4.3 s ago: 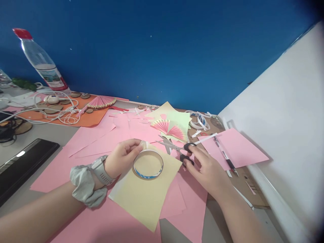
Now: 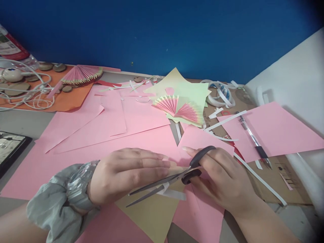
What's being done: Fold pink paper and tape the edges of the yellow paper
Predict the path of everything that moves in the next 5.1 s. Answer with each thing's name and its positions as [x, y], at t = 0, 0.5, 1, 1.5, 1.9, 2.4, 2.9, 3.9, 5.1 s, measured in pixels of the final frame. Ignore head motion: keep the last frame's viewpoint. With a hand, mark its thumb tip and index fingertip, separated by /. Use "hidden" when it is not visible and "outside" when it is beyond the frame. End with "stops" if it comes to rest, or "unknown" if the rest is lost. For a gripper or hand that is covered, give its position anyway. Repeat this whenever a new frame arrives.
black-handled scissors: [179, 175] [179, 176] [178, 178] [178, 177] [178, 177] [179, 178] [179, 178] [170, 161] [172, 158]
thin roll of double-sided tape: [168, 192] [168, 193] [169, 194] [169, 193] [168, 193] [169, 194] [170, 196] [164, 185] [164, 186]
yellow paper sheet with taped edge: [151, 208] [151, 208] [152, 207] [152, 208] [152, 208] [152, 206] [152, 207] [146, 207] [145, 209]
left hand: [154, 184]/[175, 174] [152, 184]/[175, 175] [151, 184]/[171, 176] [153, 182]/[172, 174] [154, 183]/[174, 173] [154, 182]/[180, 170] [153, 183]/[177, 173] [149, 158]/[152, 165] [147, 160]/[158, 163]
right hand: [190, 168]/[188, 155] [191, 168]/[188, 155] [190, 171]/[188, 155] [190, 171]/[189, 155] [190, 171]/[188, 156] [189, 173]/[188, 159] [188, 172]/[188, 159] [175, 172]/[183, 151] [172, 168]/[187, 149]

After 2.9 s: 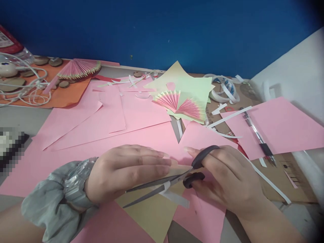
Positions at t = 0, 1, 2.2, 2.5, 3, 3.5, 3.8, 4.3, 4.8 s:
black-handled scissors: [180, 176] [172, 161] [175, 157] [175, 159] [176, 158] [175, 150] [178, 146] stops
thin roll of double-sided tape: [171, 196] [165, 184] [165, 184] [170, 186] [167, 185] [164, 173] [162, 168] [159, 165] [147, 181]
yellow paper sheet with taped edge: [152, 206] [146, 204] [144, 206] [145, 207] [144, 202] [143, 193] [144, 186] [151, 190] [151, 190]
left hand: [154, 183]/[179, 172] [149, 155]/[152, 163] [147, 157]/[158, 161] [148, 156]/[161, 156] [145, 149]/[156, 149] [143, 139]/[147, 142] [141, 135]/[145, 136] [142, 140]/[142, 120] [148, 157]/[143, 160]
right hand: [190, 170]/[190, 157] [176, 170]/[184, 148] [173, 165]/[189, 146] [175, 166]/[189, 147] [179, 165]/[189, 146] [180, 161]/[190, 139] [184, 157]/[192, 140] [186, 155]/[192, 139] [189, 152]/[192, 139]

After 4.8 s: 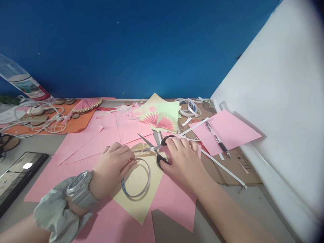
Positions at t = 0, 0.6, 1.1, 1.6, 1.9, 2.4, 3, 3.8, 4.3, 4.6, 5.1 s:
black-handled scissors: [155, 149] [181, 143] [185, 137] [179, 137] [179, 137] [179, 137] [179, 137] [179, 137] [179, 137] [179, 137] [204, 140]
thin roll of double-sided tape: [136, 178] [124, 181] [123, 183] [124, 182] [124, 184] [125, 185] [126, 186] [122, 179] [124, 184] [127, 186] [128, 184]
left hand: [135, 160]/[133, 164] [128, 163]/[131, 164] [129, 164]/[132, 163] [130, 167]/[133, 166] [129, 166]/[133, 167] [130, 166]/[133, 168] [132, 168]/[134, 170] [132, 165]/[134, 166] [131, 164]/[130, 168] [129, 165]/[132, 168] [129, 166]/[131, 169]
right hand: [166, 155]/[167, 145] [190, 150]/[190, 147] [197, 134]/[197, 138] [133, 158]/[132, 159] [134, 155]/[135, 161] [138, 151]/[139, 156] [141, 149]/[144, 160] [140, 152]/[137, 159] [139, 177]/[147, 191] [135, 190]/[137, 201] [197, 140]/[195, 135]

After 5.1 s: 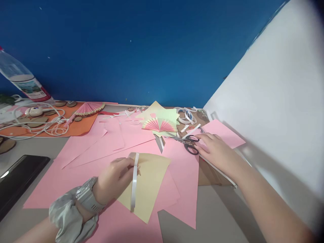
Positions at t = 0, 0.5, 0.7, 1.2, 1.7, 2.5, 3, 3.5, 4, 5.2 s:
black-handled scissors: [202, 145] [196, 144] [202, 136] [163, 154] [144, 150] [137, 150] [138, 152] [139, 152] [138, 152] [176, 138]
thin roll of double-sided tape: [134, 187] [132, 185] [131, 185] [126, 186] [127, 187] [130, 186] [129, 186] [129, 185] [129, 186] [129, 173]
left hand: [135, 168]/[137, 172] [133, 168]/[136, 171] [132, 168]/[136, 170] [131, 169]/[134, 173] [131, 168]/[133, 173] [131, 168]/[136, 169] [132, 168]/[135, 170] [132, 167]/[136, 169] [133, 168]/[134, 172] [122, 162]/[134, 155]
right hand: [196, 145]/[193, 140] [203, 148]/[207, 150] [207, 147]/[208, 142] [175, 161]/[172, 150] [155, 157]/[153, 145] [148, 157]/[146, 144] [149, 156]/[148, 148] [149, 157]/[148, 149] [149, 156]/[147, 149] [180, 144]/[182, 139]

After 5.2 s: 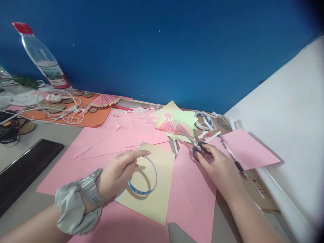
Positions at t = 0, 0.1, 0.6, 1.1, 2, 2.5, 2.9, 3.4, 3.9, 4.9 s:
black-handled scissors: [194, 144] [197, 143] [208, 145] [211, 147] [217, 152] stops
thin roll of double-sided tape: [142, 175] [140, 174] [132, 155] [126, 140] [126, 140] [126, 140] [126, 140] [128, 140] [144, 136] [167, 179]
yellow paper sheet with taped edge: [149, 182] [149, 182] [149, 182] [151, 190] [170, 218] [180, 201] [177, 198] [169, 189] [167, 186] [169, 202]
right hand: [198, 152]/[200, 146] [200, 151]/[202, 145] [213, 154]/[217, 147] unknown

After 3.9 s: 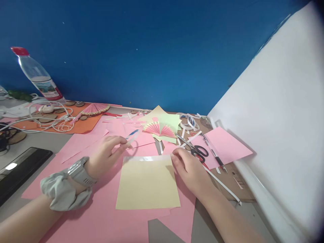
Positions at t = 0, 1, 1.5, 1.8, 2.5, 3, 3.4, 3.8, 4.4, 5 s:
thin roll of double-sided tape: [129, 138] [149, 176] [151, 174] [152, 166] [153, 170] [155, 172] [153, 170] [153, 163] [158, 161] [163, 166]
yellow paper sheet with taped edge: [148, 182] [147, 196] stops
left hand: [128, 146]/[127, 149] [151, 184]/[156, 192] [142, 173]/[149, 173] [145, 175]/[149, 185] [149, 181]/[153, 194] [148, 183]/[154, 192] [147, 179]/[148, 186] [141, 168]/[148, 172] [133, 163]/[136, 170] [137, 161]/[135, 170]
right hand: [173, 156]/[175, 162] [160, 173]/[156, 173] [160, 176]/[162, 179] [165, 173]/[162, 157] [171, 166]/[161, 159] [171, 163]/[165, 164] [174, 158]/[168, 161] [174, 164]/[164, 156] [165, 174]/[164, 178] [167, 169]/[168, 173]

